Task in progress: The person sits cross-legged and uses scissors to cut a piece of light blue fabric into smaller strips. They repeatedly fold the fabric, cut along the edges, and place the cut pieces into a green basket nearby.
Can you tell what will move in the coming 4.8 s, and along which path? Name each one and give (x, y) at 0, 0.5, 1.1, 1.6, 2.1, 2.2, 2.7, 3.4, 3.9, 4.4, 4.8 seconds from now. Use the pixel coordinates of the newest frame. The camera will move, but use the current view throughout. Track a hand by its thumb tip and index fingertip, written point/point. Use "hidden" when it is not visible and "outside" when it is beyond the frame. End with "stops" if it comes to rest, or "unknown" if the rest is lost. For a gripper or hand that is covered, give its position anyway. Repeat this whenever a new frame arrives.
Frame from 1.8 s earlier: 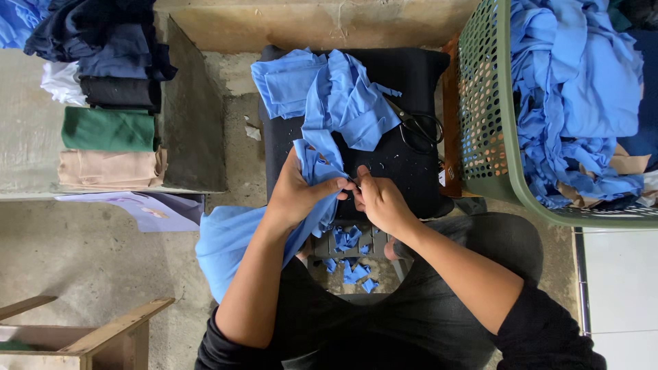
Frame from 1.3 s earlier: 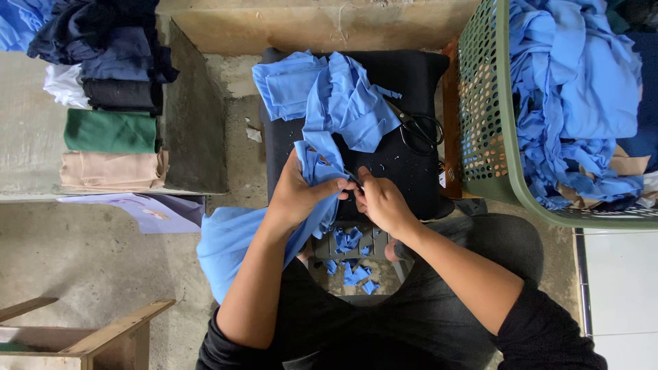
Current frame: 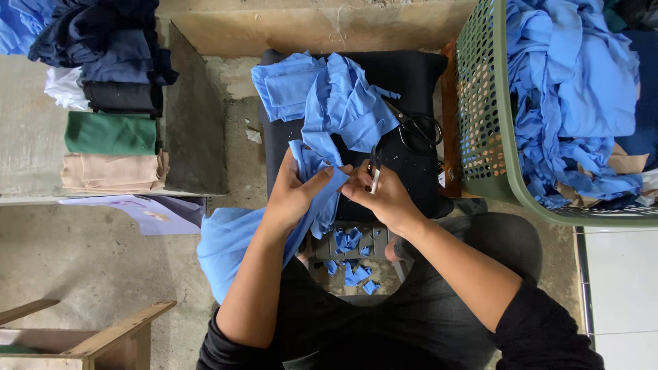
light blue fabric piece: (249, 234) (288, 223) (266, 227) (319, 210) (319, 215) (320, 211) (321, 219) (302, 218) (234, 251) (238, 247) (243, 248)
small thread snips: (374, 173) (397, 156) (415, 149) (462, 128) (474, 135) (467, 132) (502, 147) (485, 165) (396, 190) (366, 194) (380, 192)
left hand: (340, 166)/(329, 155) (318, 164)/(303, 160) (382, 157)/(387, 144) (307, 192)/(305, 190) (308, 199)/(305, 190) (306, 193)/(303, 183) (319, 207)/(301, 176) (288, 189)/(293, 193) (307, 203)/(316, 206) (306, 197)/(309, 192) (305, 194)/(318, 200)
right hand: (340, 189)/(366, 187) (358, 175)/(384, 178) (367, 183)/(404, 165) (420, 144)/(448, 150) (425, 159)/(451, 157) (422, 159)/(442, 152) (436, 152)/(478, 162) (428, 171)/(471, 180) (358, 223)/(390, 204) (331, 214)/(365, 207) (359, 204)/(379, 205)

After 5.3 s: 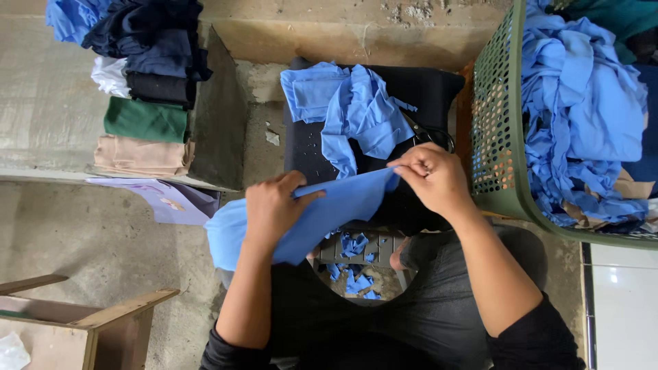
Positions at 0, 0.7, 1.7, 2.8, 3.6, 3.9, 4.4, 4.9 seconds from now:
light blue fabric piece: (308, 216) (351, 178) (364, 187) (372, 173) (391, 178) (380, 177) (395, 174) (421, 178)
small thread snips: (425, 170) (515, 139) (437, 169) (447, 175) (433, 179) (432, 174) (451, 161) (517, 139)
left hand: (320, 194)/(301, 186) (303, 185)/(307, 184) (360, 191)/(361, 191) (323, 181)/(323, 192) (406, 214)/(398, 190) (399, 205)/(393, 199) (400, 210)/(397, 191) (388, 209)/(377, 204)
right hand: (393, 169)/(415, 182) (480, 135)/(502, 153) (389, 187)/(396, 157) (420, 173)/(444, 186) (397, 182)/(425, 191) (395, 181)/(425, 190) (408, 173)/(442, 182) (469, 150)/(501, 160)

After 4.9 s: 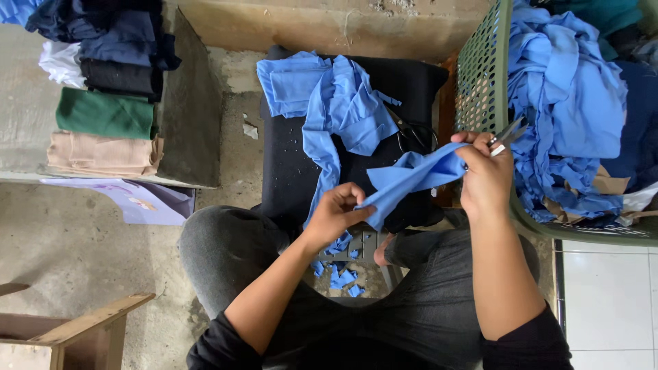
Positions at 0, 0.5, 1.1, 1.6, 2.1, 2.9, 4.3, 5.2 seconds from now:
light blue fabric piece: (406, 180) (381, 189) (375, 206) (344, 188) (97, 228) (241, 261) (228, 252) (232, 258)
small thread snips: (504, 140) (447, 161) (408, 179) (425, 164) (166, 257) (311, 261) (369, 186) (376, 187)
left hand: (373, 212)/(361, 208) (356, 189)/(364, 186) (372, 212)/(364, 188) (292, 182)/(294, 177) outside (218, 249)/(198, 236) (274, 289)/(252, 254) (261, 290)/(261, 288)
right hand: (454, 150)/(488, 162) (406, 178)/(437, 185) (371, 192)/(407, 197) (377, 171)/(411, 187) (122, 285)/(166, 287) (278, 270)/(306, 281) (366, 188)/(386, 189) (214, 233)/(215, 219)

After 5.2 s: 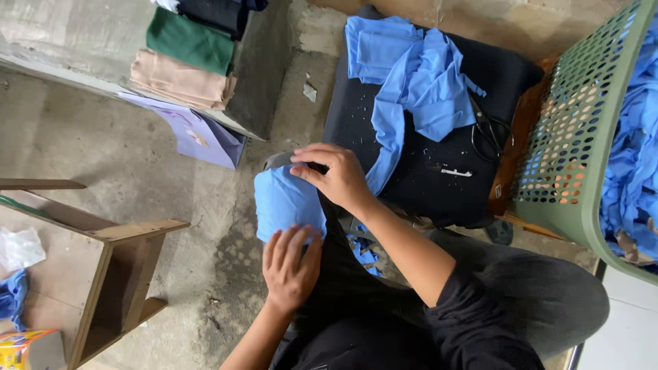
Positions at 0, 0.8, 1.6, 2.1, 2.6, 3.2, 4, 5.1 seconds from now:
large black-handled scissors: (486, 126) (486, 126) (482, 123) (497, 135) (422, 219) (356, 290) (347, 289) (338, 283)
left hand: (319, 237)/(320, 235) (312, 263)/(316, 245) (380, 292)/(383, 259) (296, 262)/(299, 250) (296, 243)/(302, 244) (307, 237)/(306, 249) (315, 240)/(316, 253) (317, 243)/(314, 259)
right hand: (290, 171)/(291, 159) (311, 204)/(293, 162) (482, 141)/(491, 128) (480, 143)/(486, 136) (463, 226)/(402, 210) (378, 306)/(337, 292) (361, 302)/(330, 298) (337, 292)/(321, 288)

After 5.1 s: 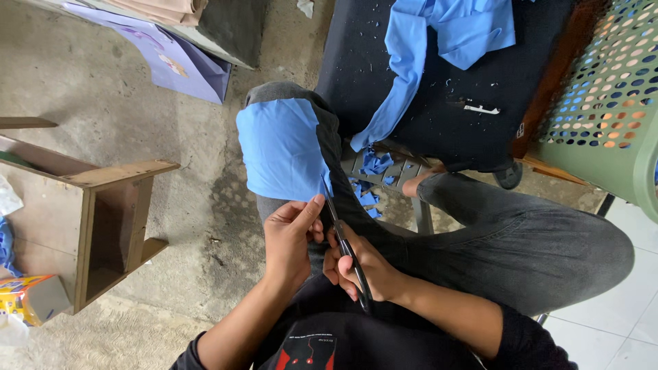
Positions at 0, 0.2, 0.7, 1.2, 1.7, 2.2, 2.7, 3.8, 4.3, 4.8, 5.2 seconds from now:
large black-handled scissors: (347, 247) (346, 246) (345, 244) (346, 242) (345, 243) (345, 242) (348, 236) (345, 231) (344, 229) (342, 226) (339, 224)
right hand: (346, 259)/(325, 248) (343, 256)/(326, 249) (341, 250)/(321, 243) (341, 245)/(328, 246) (337, 246)/(331, 250) (336, 247)/(332, 252) (347, 243)/(334, 249) (341, 231)/(329, 239) (341, 232)/(330, 237) (333, 224)/(318, 233) (336, 228)/(317, 234)

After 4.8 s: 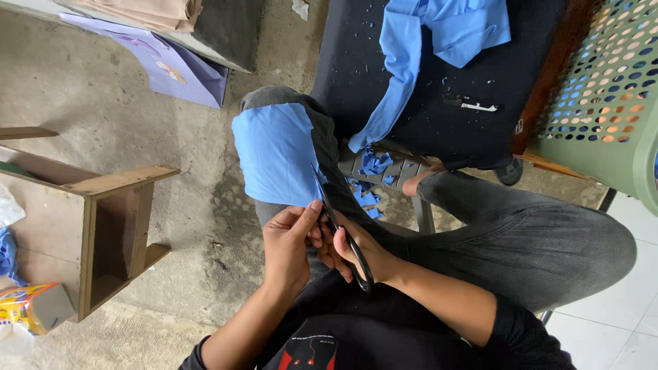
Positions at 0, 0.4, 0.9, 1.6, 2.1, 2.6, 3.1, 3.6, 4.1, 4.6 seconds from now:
large black-handled scissors: (339, 228) (337, 227) (336, 224) (335, 222) (337, 220) (337, 219) (338, 219) (332, 215) stops
right hand: (330, 227)/(317, 236) (333, 231)/(316, 237) (332, 228)/(314, 239) (327, 228)/(315, 236) (336, 220)/(316, 232) (335, 218)/(320, 227) (336, 219)/(320, 229) (326, 215)/(317, 225) (329, 212)/(318, 223) (327, 212)/(315, 219)

